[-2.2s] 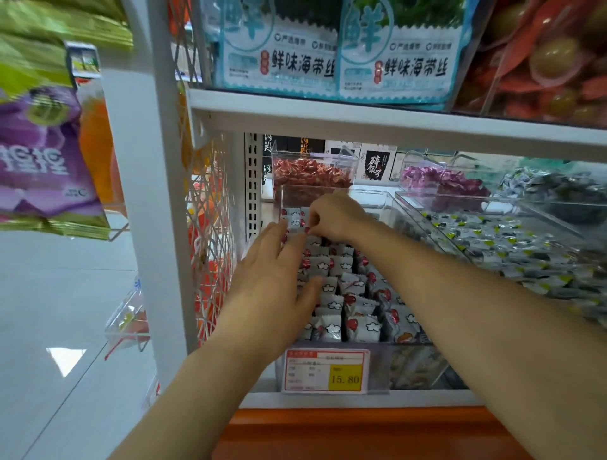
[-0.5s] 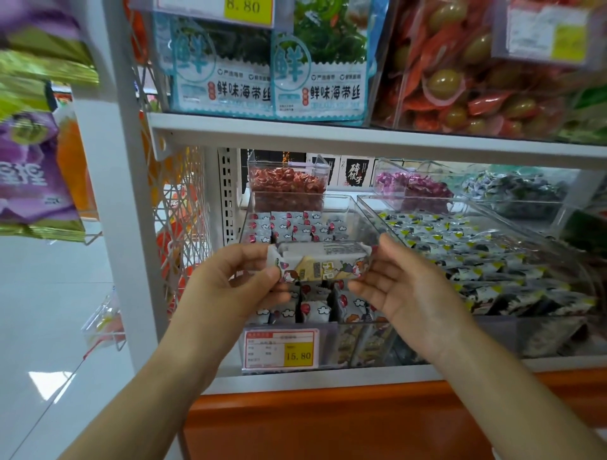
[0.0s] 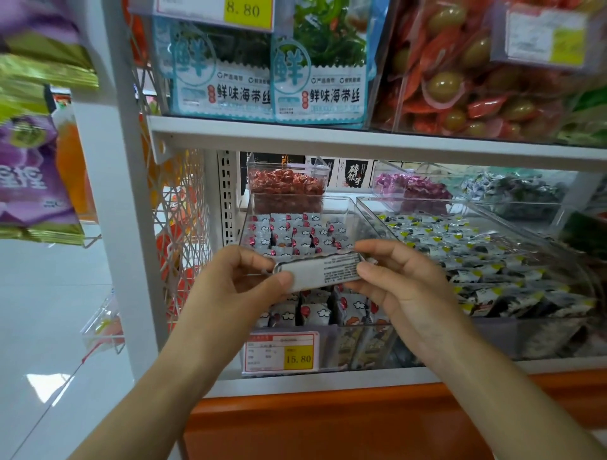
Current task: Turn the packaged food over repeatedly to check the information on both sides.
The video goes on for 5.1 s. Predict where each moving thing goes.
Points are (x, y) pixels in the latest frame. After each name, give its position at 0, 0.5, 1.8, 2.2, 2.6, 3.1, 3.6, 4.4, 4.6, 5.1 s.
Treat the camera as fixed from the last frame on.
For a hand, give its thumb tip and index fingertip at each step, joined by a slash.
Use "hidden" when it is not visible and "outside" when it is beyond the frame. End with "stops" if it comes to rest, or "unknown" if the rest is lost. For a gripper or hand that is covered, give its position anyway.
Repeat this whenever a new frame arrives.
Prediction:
small white and yellow cartoon snack packet: (318, 271) (325, 281) (361, 211) (335, 203) (290, 216) (277, 233) hidden hidden hidden hidden
small white and yellow cartoon snack packet: hidden hidden hidden hidden hidden hidden (276, 234) (315, 254) (303, 252) (304, 248)
left hand: (292, 271)/(275, 267) (295, 281)/(279, 278) (305, 235)/(296, 232) (305, 242)/(298, 252) (307, 257)/(301, 248) (278, 252)/(262, 223) (278, 249)/(263, 224) (271, 240)/(276, 250) (246, 239)/(264, 261) (256, 249)/(264, 281)
right hand: (355, 269)/(350, 250) (346, 257)/(345, 270) (361, 206)/(371, 205) (338, 191)/(346, 191) (284, 203)/(290, 190) (283, 223)/(273, 227) (273, 218)/(274, 220) (356, 244)/(350, 246) (349, 247)/(340, 245) (352, 254)/(345, 233)

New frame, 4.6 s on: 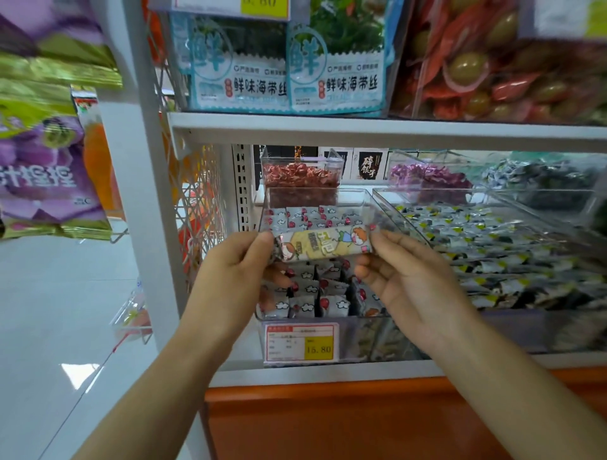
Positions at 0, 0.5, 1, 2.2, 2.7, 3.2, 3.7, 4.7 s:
small white and yellow cartoon snack packet: (322, 244) (322, 239) (332, 246) (330, 281) (333, 272) (323, 255) (318, 186) hidden
left hand: (264, 232)/(283, 253) (275, 241)/(284, 272) (296, 257)/(297, 252) (303, 254)/(301, 275) (302, 258)/(311, 241) (283, 228)/(290, 250) (295, 238)/(280, 215) (293, 241)/(287, 240)
right hand: (368, 238)/(359, 236) (371, 245)/(363, 225) (380, 250)/(371, 244) (355, 252)/(352, 268) (364, 261)/(352, 272) (349, 261)/(340, 237) (327, 174)/(331, 168) (290, 207)/(293, 204)

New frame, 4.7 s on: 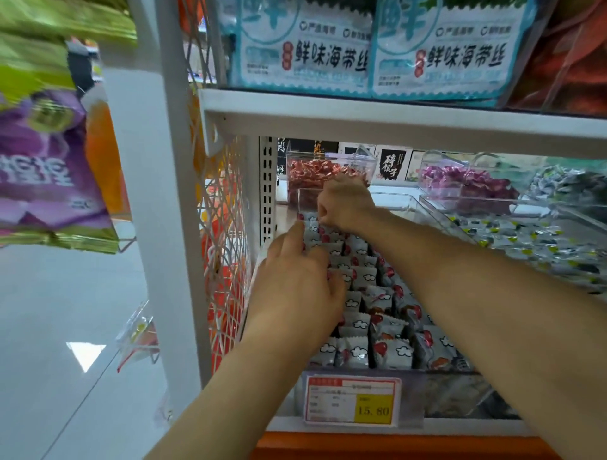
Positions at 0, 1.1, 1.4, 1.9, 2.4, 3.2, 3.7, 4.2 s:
small white and yellow cartoon snack packet: (327, 229) (418, 292) (385, 293) (401, 280) (413, 290) (424, 319) (397, 340) (405, 318)
left hand: (336, 261)/(326, 255) (358, 276)/(377, 283) (303, 268)/(319, 303) (333, 287)/(344, 291) (369, 303)/(357, 284) (383, 334)/(406, 267) (368, 300)/(373, 326) (384, 318)/(380, 276)
right hand: (322, 211)/(325, 208) (479, 270)/(461, 274) (467, 297)/(439, 280) (469, 282)/(463, 280) (466, 289)/(470, 286) (458, 287)/(464, 310) (435, 305)/(434, 317) (446, 294)/(437, 308)

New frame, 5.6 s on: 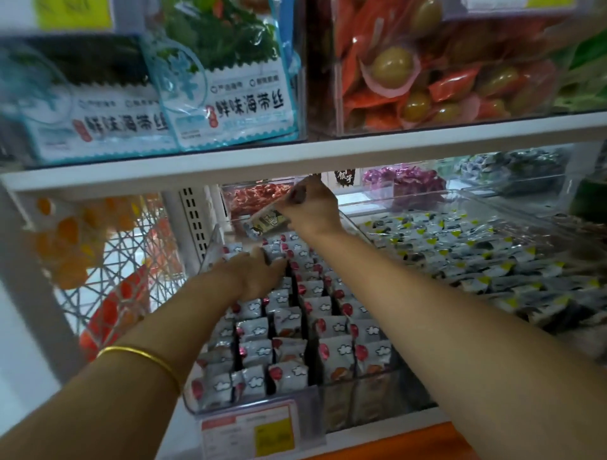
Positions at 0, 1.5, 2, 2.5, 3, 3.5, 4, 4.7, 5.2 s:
small white and yellow cartoon snack packet: hidden (277, 372) (294, 337) (292, 296) (290, 299) (276, 318) (282, 339) (286, 351) (287, 328)
left hand: (286, 257)/(262, 264) (256, 351)/(256, 299) (256, 333)/(246, 281) (215, 312)/(242, 332) (219, 311)/(230, 337) (233, 334)/(231, 299) (259, 359)/(252, 314) (251, 344)/(261, 328) (250, 331)/(263, 304)
right hand: (276, 200)/(291, 195) (262, 372)/(272, 358) (317, 274)/(312, 284) (360, 272)/(350, 277) (353, 301)/(351, 287) (333, 291)/(322, 303) (316, 304)/(316, 316) (310, 310)/(305, 328) (330, 308)/(312, 308)

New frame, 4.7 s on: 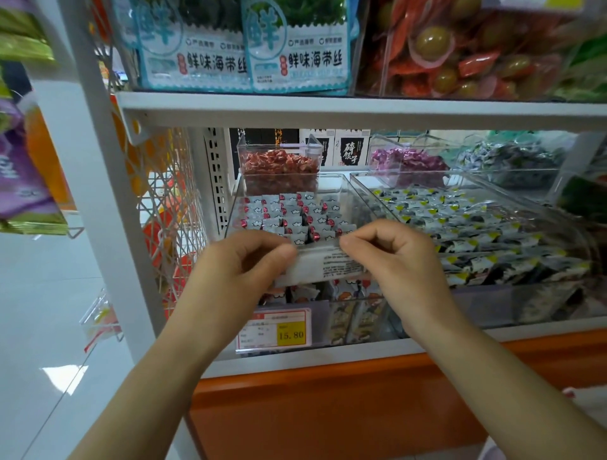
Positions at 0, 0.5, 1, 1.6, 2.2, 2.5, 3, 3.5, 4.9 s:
small white and yellow cartoon snack packet: (318, 264) (318, 250) (352, 235) (339, 258) (308, 291) stops
small white and yellow cartoon snack packet: hidden hidden hidden hidden hidden (309, 270) (317, 249) (337, 223) (328, 251)
left hand: (296, 250)/(300, 245) (289, 249)/(298, 232) (295, 272)/(299, 254) (304, 249)/(297, 246) (283, 266)/(283, 259) (288, 271)/(287, 266) (280, 260)/(282, 250) (282, 227)/(291, 219) (300, 242)/(305, 231)
right hand: (337, 238)/(334, 249) (355, 235)/(338, 237) (371, 217)/(372, 216) (341, 242)/(345, 228) (317, 269)/(300, 276) (324, 237)/(315, 235) (324, 216)/(322, 221) (379, 201)/(372, 206) (347, 223)/(346, 238)

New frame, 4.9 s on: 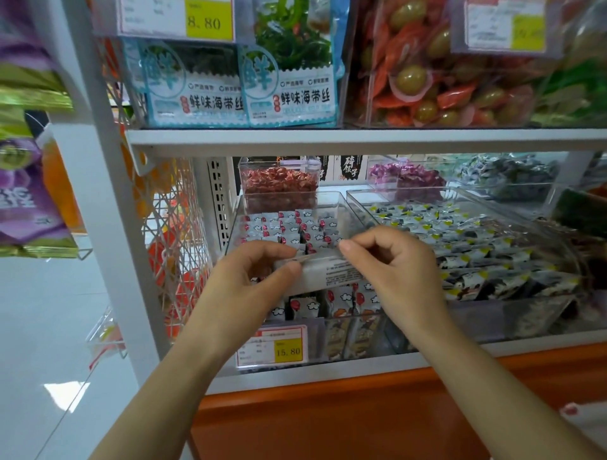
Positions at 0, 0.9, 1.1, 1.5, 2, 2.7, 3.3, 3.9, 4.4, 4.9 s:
small white and yellow cartoon snack packet: (321, 271) (311, 243) (333, 250) (300, 287) (302, 290) (302, 290) (302, 290) (302, 290) (302, 290) hidden
small white and yellow cartoon snack packet: hidden hidden hidden hidden (300, 274) (355, 218) (310, 243) (304, 250) (313, 266) (303, 278)
left hand: (295, 262)/(300, 252) (286, 248)/(282, 226) (293, 275)/(289, 242) (286, 285)/(285, 264) (286, 277)/(287, 257) (278, 256)/(277, 234) (267, 254)/(263, 252) (268, 252)/(266, 247) (292, 273)/(288, 249) (283, 257)/(286, 271)
right hand: (339, 243)/(339, 258) (335, 253)/(336, 217) (342, 235)/(348, 221) (285, 277)/(292, 271) (310, 243)/(300, 238) (407, 198)/(397, 205) (362, 223)/(354, 235) (341, 244)/(341, 241) (335, 243)/(337, 253) (325, 250)/(322, 262)

